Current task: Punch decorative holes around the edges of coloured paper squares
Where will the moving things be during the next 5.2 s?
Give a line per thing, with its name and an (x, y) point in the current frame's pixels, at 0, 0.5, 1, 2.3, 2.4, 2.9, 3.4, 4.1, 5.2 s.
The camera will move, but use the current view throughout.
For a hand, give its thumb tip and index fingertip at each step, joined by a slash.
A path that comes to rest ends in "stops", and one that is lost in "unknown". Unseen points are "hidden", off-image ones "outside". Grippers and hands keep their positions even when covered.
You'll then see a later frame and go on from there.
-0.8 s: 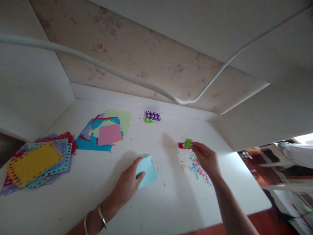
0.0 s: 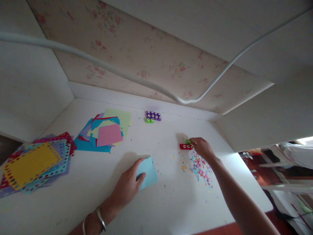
light blue paper square: (147, 172) (146, 171) (140, 163) stops
small green craft punch: (152, 121) (152, 121) (152, 122) (154, 160) (154, 161) (154, 161) (154, 162) (159, 161) (156, 163)
left hand: (143, 173)/(143, 160) (142, 171)/(143, 159) (140, 167)/(139, 160) (142, 168)/(142, 161) stops
right hand: (193, 142)/(188, 142) (173, 133)/(169, 130) (153, 125)/(150, 121) (156, 164)/(154, 159) (156, 163)/(154, 159) (157, 165)/(155, 161) (157, 166)/(154, 162) (162, 163)/(160, 159) (159, 167)/(157, 162)

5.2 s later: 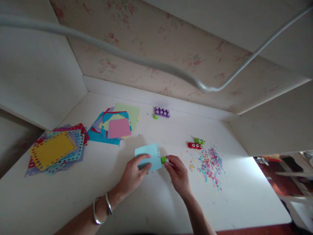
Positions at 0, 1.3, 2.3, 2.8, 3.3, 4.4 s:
light blue paper square: (148, 158) (148, 159) (147, 158) (147, 158) (147, 158) (154, 162)
small green craft punch: (164, 159) (163, 160) (162, 162) (163, 163) (162, 162) (160, 165)
left hand: (150, 163)/(150, 158) (151, 163)/(150, 157) (150, 163)/(149, 157) (150, 163)/(150, 156) (150, 164)/(150, 157) (154, 173)/(155, 163)
right hand: (167, 163)/(165, 159) (165, 165)/(163, 160) (165, 166)/(163, 162) (165, 166)/(164, 162) (164, 165)/(163, 161) (163, 171)/(161, 166)

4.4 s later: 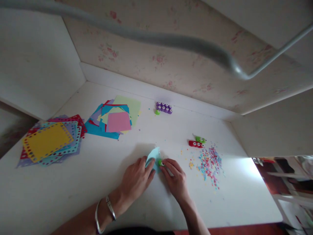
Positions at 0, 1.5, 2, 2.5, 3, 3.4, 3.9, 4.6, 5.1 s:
light blue paper square: (154, 159) (151, 159) (151, 157) (153, 159) (154, 160) (153, 161) (153, 161) (152, 164) (149, 163)
small green craft punch: (160, 163) (158, 157) (158, 156) (160, 161) (173, 168) (206, 141) (197, 137) stops
small green craft punch: (157, 112) (157, 112) (157, 112) (157, 112) (157, 112) (157, 112) (157, 112) (157, 112) (160, 120)
left hand: (153, 170)/(155, 160) (154, 168)/(152, 157) (154, 167)/(152, 156) (153, 168)/(152, 157) (153, 169)/(152, 158) (151, 168)/(153, 159) (152, 169)/(154, 160) (153, 169)/(153, 159) (146, 167)/(148, 149)
right hand: (163, 168)/(161, 163) (163, 156)/(171, 171) (157, 160)/(166, 172) (164, 167)/(162, 160) (175, 171)/(171, 168) (210, 144)/(205, 140) (200, 138)/(195, 136) (165, 120)/(163, 113) (160, 121)/(158, 117)

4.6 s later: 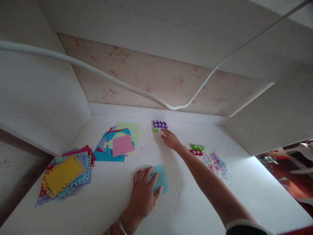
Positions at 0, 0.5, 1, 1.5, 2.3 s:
light blue paper square: (158, 180) (155, 180) (154, 172) stops
small green craft punch: (156, 130) (158, 136) (171, 166) (169, 176) (168, 177)
left hand: (160, 185)/(158, 174) (154, 184)/(152, 165) (154, 176)/(148, 159) stops
right hand: (162, 135)/(160, 130) (159, 137)/(156, 133) (172, 169)/(171, 163) (171, 179)/(170, 172) (170, 181)/(169, 175)

